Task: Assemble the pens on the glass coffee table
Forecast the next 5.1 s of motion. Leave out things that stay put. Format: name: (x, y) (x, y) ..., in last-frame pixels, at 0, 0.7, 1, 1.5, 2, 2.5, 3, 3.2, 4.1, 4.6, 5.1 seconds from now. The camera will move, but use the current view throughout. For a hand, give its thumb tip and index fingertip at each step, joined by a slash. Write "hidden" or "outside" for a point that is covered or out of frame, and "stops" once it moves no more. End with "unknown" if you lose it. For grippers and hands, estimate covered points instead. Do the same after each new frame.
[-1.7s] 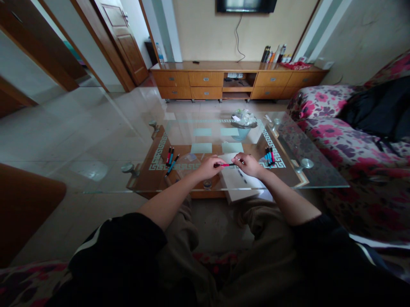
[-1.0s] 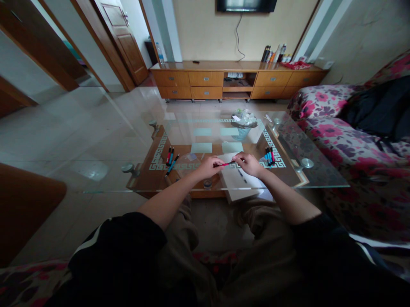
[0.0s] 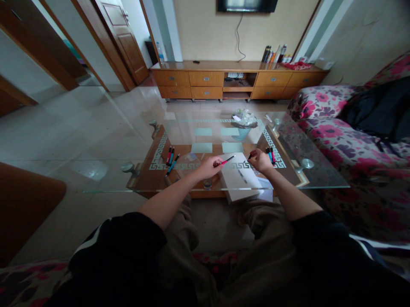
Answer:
thin pen refill: (252, 156) (244, 151) (238, 154) (235, 156) (233, 159) hidden hidden hidden hidden hidden hidden
right hand: (249, 160)/(250, 155) (245, 151)/(248, 149) (240, 153)/(242, 151) (237, 155)/(239, 154) (233, 161)/(233, 161) (232, 163)/(233, 161) (231, 163)/(232, 164) (231, 163)/(232, 166) (231, 162)/(236, 172) (229, 161)/(231, 169) (247, 154)/(247, 154)

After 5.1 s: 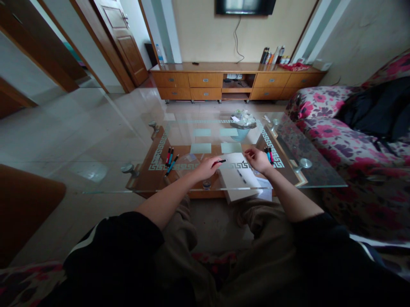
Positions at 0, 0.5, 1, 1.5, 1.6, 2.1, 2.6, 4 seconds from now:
black pen cap: (248, 156) (243, 159) (235, 159) (231, 161) (231, 162) (229, 163) stops
right hand: (245, 154)/(245, 154) (242, 162)/(241, 161) (231, 161)/(232, 160) (230, 162)/(230, 161) (229, 163)/(229, 162) (228, 161)/(231, 167) (229, 163)/(230, 164) (228, 160)/(231, 168)

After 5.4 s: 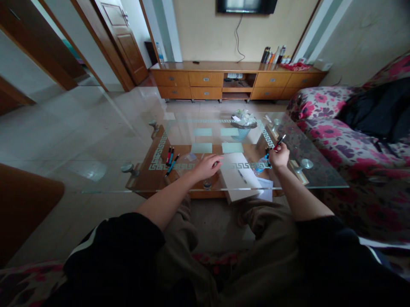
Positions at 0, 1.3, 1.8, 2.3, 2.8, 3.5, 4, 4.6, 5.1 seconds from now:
pink pen: (279, 144) (277, 157) (277, 156) (276, 155) (275, 158) stops
pink pen: (171, 158) (171, 158) (171, 158) (169, 151) (199, 149) (218, 164) (219, 165) (220, 164) (220, 161)
left hand: (221, 163)/(225, 160) (209, 159)/(211, 159) (172, 154)/(167, 148) (168, 154)/(165, 151) (200, 152)/(202, 149) (218, 166)/(219, 165) (220, 166)/(221, 166) (221, 166)/(221, 166) (220, 165)/(221, 160)
right hand: (272, 149)/(274, 143) (278, 158)/(277, 157) (278, 156)/(278, 155) (275, 154)/(275, 151) (240, 153)/(238, 152) (225, 160)/(227, 171) (225, 161)/(228, 173) (225, 162)/(229, 170) (229, 153)/(232, 166)

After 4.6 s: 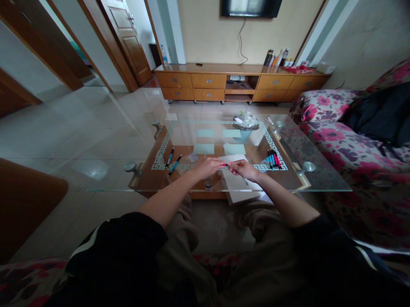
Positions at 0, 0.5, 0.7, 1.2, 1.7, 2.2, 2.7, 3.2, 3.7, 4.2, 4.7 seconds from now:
black pen cap: hidden hidden hidden hidden hidden hidden hidden (234, 162) (245, 161) (246, 161) hidden
right hand: (228, 163)/(231, 172) (231, 155)/(234, 168) (230, 157)/(234, 168) (230, 159)/(231, 168) (230, 164)/(230, 167) (231, 160)/(233, 169) (232, 163)/(232, 164) (232, 163)/(232, 163) (245, 161)/(244, 161) (247, 163)/(244, 161) (230, 160)/(231, 169)

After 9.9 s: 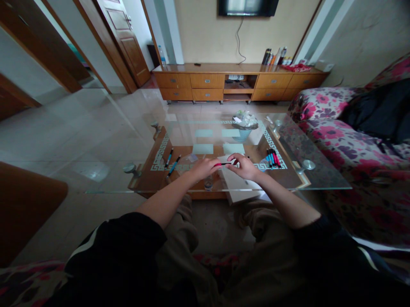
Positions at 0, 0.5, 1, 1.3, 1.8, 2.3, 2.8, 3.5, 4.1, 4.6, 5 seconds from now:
black pen grip section: (227, 164) (225, 163) (227, 158) (229, 158) (233, 155) (253, 150) (252, 156) (252, 159) hidden hidden hidden
right hand: (227, 165)/(228, 163) (227, 163)/(229, 164) (229, 159)/(230, 157) (231, 157)/(233, 154) (236, 154)/(239, 149) (253, 148)/(255, 145) (254, 160)/(253, 156) (254, 157)/(254, 159) (239, 155)/(238, 153) (228, 162)/(229, 163) (239, 152)/(242, 153)

